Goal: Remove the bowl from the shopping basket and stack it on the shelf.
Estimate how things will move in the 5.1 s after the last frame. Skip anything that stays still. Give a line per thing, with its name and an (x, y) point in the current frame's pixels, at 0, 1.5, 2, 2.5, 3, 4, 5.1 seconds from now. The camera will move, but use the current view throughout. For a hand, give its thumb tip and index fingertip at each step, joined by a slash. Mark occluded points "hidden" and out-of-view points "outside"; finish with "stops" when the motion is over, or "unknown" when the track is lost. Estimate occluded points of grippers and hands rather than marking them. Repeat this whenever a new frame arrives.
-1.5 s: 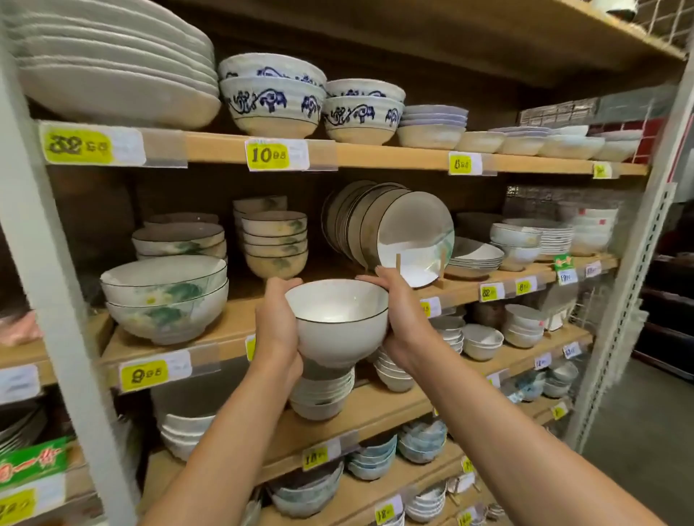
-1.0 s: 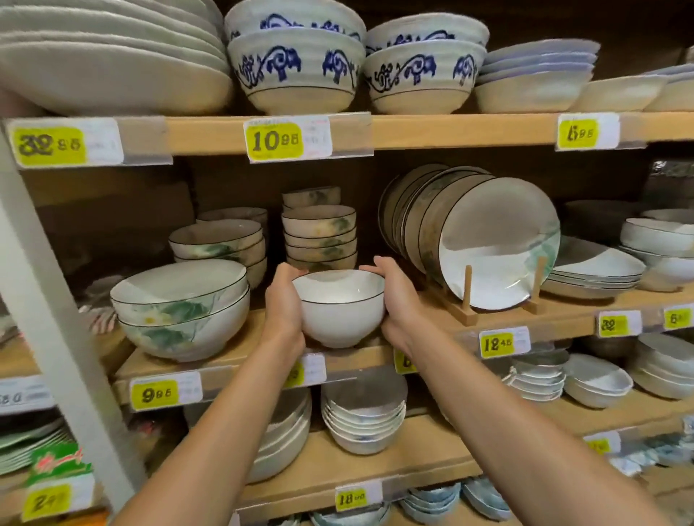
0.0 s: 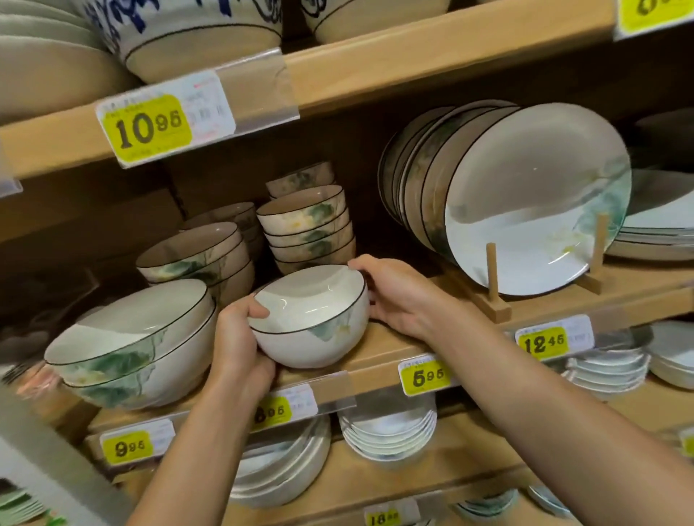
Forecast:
white bowl with green lotus pattern: (310, 316) (303, 317) (295, 297) (293, 188) (294, 183) (298, 185) hidden
left hand: (271, 318)/(293, 288) (265, 312)/(297, 287) (246, 280)/(299, 271) (221, 156)/(248, 143) (244, 158)/(256, 159) (239, 175)/(242, 172) unknown
right hand: (347, 267)/(334, 272) (348, 285)/(333, 278) (337, 252)/(333, 250) (325, 120)/(317, 122) (324, 146)/(321, 158) (338, 147)/(332, 154) outside

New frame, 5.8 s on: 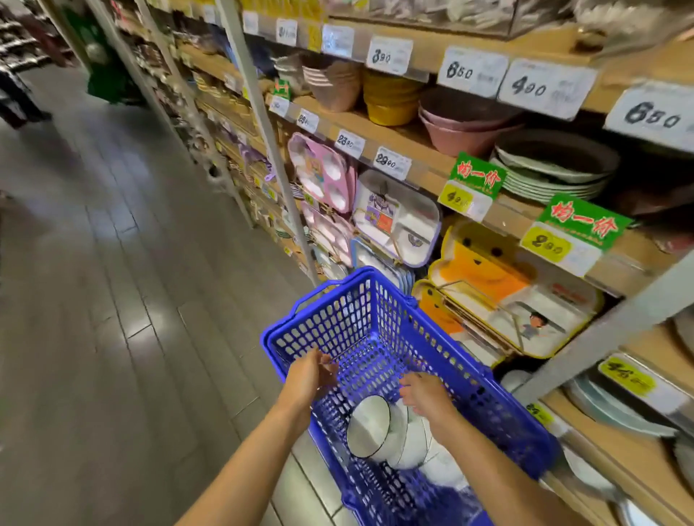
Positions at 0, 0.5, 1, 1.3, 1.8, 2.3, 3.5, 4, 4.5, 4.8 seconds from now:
white bowl with green lotus pattern: (375, 428) (369, 424) (365, 412) (379, 368) (417, 270) (684, 377) hidden hidden hidden hidden
left hand: (321, 357)/(331, 362) (367, 393)/(363, 401) (363, 398)/(353, 396) (368, 354)/(371, 360) (397, 227)/(425, 231) (628, 246)/outside unknown

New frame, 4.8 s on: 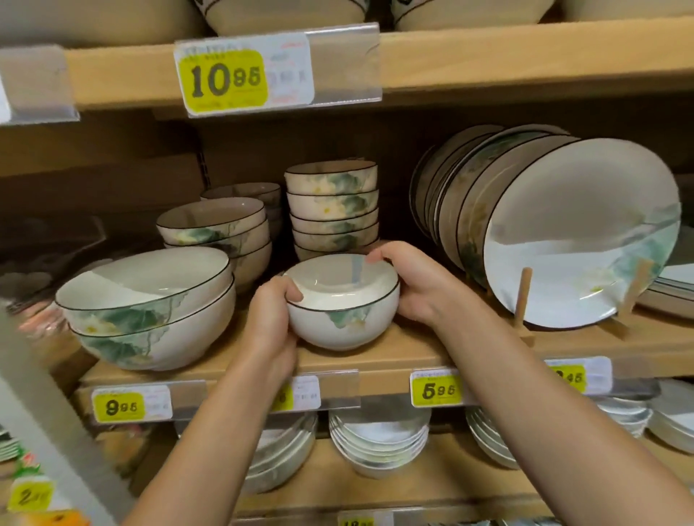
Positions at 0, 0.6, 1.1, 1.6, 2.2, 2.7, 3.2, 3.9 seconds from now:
white bowl with green lotus pattern: (342, 302) (340, 305) (343, 306) (341, 296) (340, 178) (338, 294) (335, 293) (330, 292)
left hand: (303, 300)/(319, 275) (301, 306)/(319, 277) (303, 283)/(307, 277) (280, 262)/(312, 265) (282, 186)/(299, 177) (297, 268)/(327, 267) (272, 261)/(268, 251) outside
right hand: (366, 271)/(354, 263) (374, 276)/(351, 251) (387, 277)/(371, 261) (377, 260)/(367, 251) (400, 133)/(378, 133) (380, 252)/(368, 254) (385, 250)/(391, 246) outside

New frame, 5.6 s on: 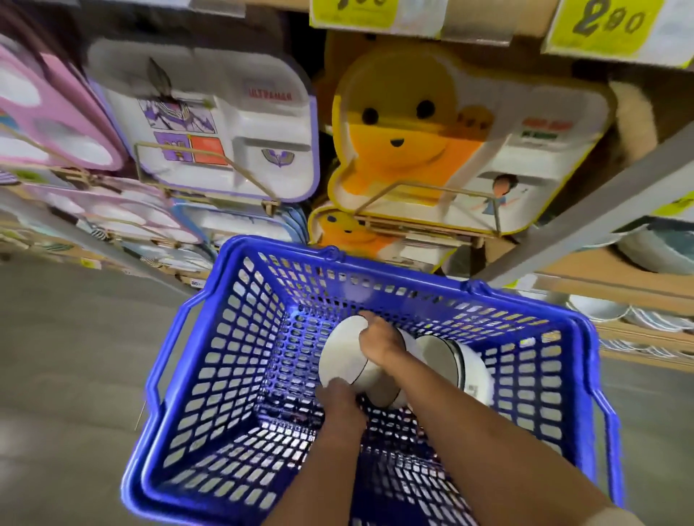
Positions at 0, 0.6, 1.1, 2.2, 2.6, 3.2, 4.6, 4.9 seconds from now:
white bowl with green lotus pattern: (352, 356) (343, 335) outside hidden hidden hidden hidden hidden
left hand: (341, 389)/(341, 388) (308, 358)/(304, 302) outside unknown
right hand: (368, 327)/(361, 311) (395, 339)/(389, 295) outside unknown

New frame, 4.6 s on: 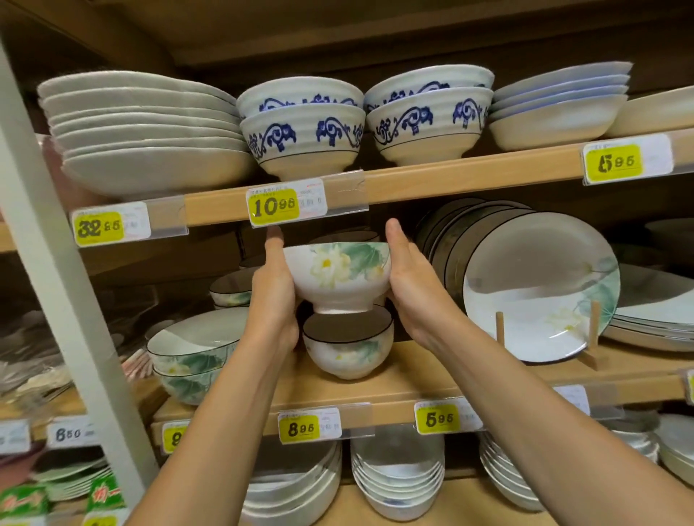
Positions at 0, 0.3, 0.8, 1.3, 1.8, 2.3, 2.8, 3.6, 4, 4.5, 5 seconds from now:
white bowl with green lotus pattern: (337, 275) (338, 289) (345, 314) (347, 313) (343, 319) stops
left hand: (276, 228)/(312, 247) (281, 251)/(313, 268) (291, 288)/(317, 297) (291, 294)/(295, 289) (251, 388)/(274, 373) outside outside outside outside outside outside
right hand: (384, 219)/(366, 238) (366, 249)/(368, 293) (373, 287)/(374, 298) (385, 288)/(380, 293) (392, 343)/(372, 329) outside outside outside outside outside outside

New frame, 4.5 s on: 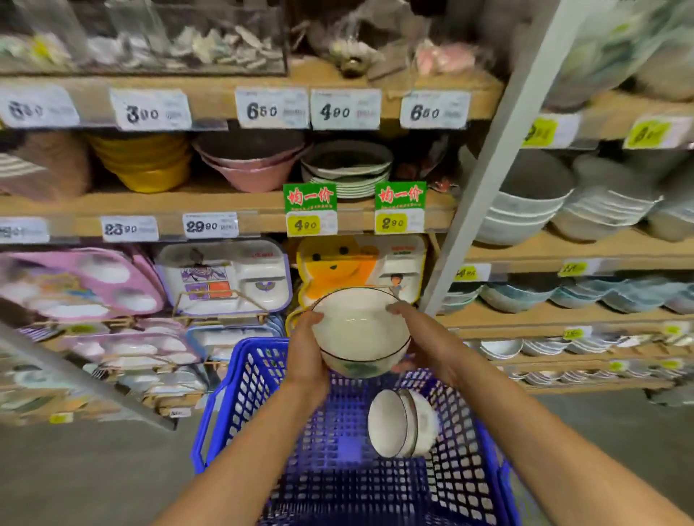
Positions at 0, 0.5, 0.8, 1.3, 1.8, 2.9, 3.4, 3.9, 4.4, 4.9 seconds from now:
white bowl with green lotus pattern: (360, 332) (550, 274) outside outside outside outside (677, 1) (659, 4) outside outside
left hand: (323, 314)/(337, 302) (525, 241)/(548, 236) outside outside outside outside outside outside outside (509, 351)/(542, 345)
right hand: (389, 304)/(383, 314) (634, 248)/(595, 225) outside outside outside outside outside outside outside (638, 276)/(610, 300)

